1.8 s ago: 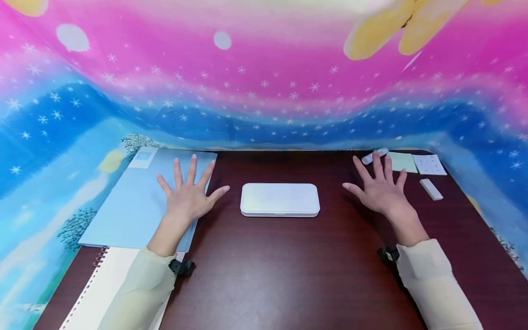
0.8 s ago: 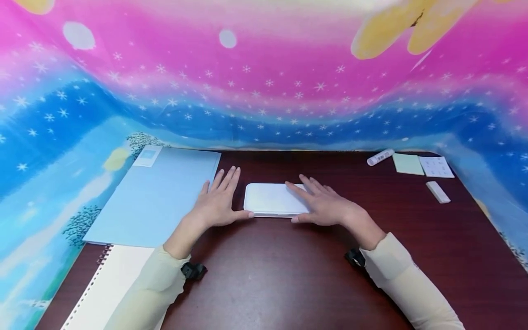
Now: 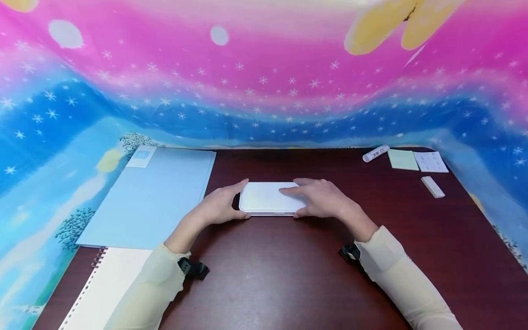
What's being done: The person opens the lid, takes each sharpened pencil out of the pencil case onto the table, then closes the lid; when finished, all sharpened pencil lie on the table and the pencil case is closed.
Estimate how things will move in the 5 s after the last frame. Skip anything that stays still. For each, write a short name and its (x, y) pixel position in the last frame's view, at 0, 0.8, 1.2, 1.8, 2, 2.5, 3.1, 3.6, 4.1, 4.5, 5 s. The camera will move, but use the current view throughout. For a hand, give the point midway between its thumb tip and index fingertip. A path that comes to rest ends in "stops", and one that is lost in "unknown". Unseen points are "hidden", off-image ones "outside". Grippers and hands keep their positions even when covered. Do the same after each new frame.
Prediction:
white plastic pencil case: (278, 199) (278, 198) (277, 199) (280, 194) (280, 191) (280, 189) stops
right hand: (282, 203) (283, 202) (284, 201) (294, 167) (299, 157) (300, 158) (310, 164) (310, 174) (300, 175) (298, 178) (298, 186)

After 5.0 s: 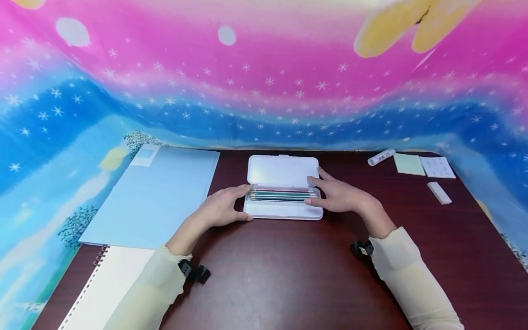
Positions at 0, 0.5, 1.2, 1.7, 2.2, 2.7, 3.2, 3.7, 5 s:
green pencil: hidden hidden hidden hidden hidden (289, 190) (319, 182) (348, 179) (352, 189)
right hand: (302, 188) (303, 190) (299, 195) (299, 199) (299, 201) (311, 188) (340, 180) (365, 179) (366, 188)

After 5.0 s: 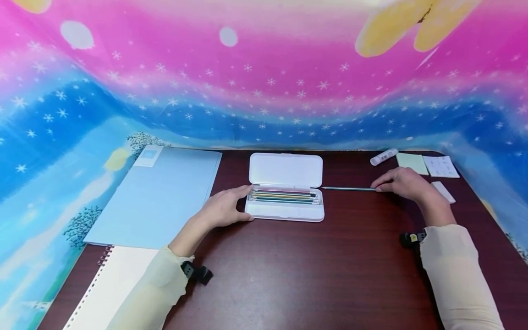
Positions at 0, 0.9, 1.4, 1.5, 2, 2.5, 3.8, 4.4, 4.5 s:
green pencil: hidden hidden (282, 199) (282, 199) (283, 201) (284, 200) (324, 186) (345, 189) (348, 189)
right hand: (369, 188) (336, 182) (298, 198) (298, 200) (299, 201) (301, 200) (347, 187) (365, 191) (368, 192)

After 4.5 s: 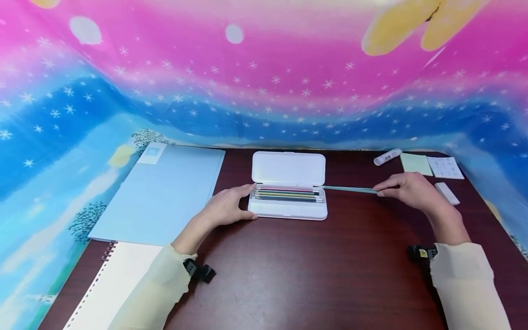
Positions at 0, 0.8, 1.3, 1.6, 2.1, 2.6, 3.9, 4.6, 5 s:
yellow pencil: hidden hidden hidden hidden hidden hidden (284, 196) (289, 195) (316, 186)
right hand: (371, 192) (376, 196) (377, 195) (376, 193) (375, 191) (345, 182) (299, 202) (307, 198) (326, 187)

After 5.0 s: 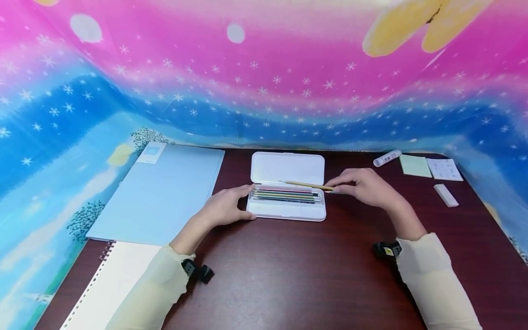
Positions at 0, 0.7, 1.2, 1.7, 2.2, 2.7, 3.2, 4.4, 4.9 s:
yellow pencil: (316, 186) (356, 186) (362, 192) (363, 195) stops
right hand: (326, 187) (369, 188) (377, 192) (375, 194) (374, 195) (373, 194) (356, 188) (303, 201) (301, 202)

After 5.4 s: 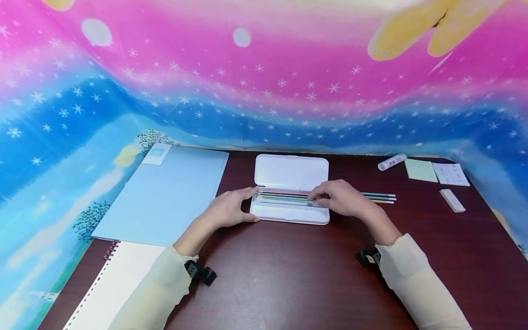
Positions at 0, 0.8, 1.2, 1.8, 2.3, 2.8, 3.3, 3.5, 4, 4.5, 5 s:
pale blue-gray pencil: (289, 199) (317, 192) (335, 193) (353, 197) (360, 197) (369, 199) (370, 200) (370, 200) (377, 201) stops
right hand: (307, 201) (336, 194) (351, 194) (366, 198) (372, 200) (382, 201) (384, 202) (383, 202) (382, 198) (353, 182) (309, 194)

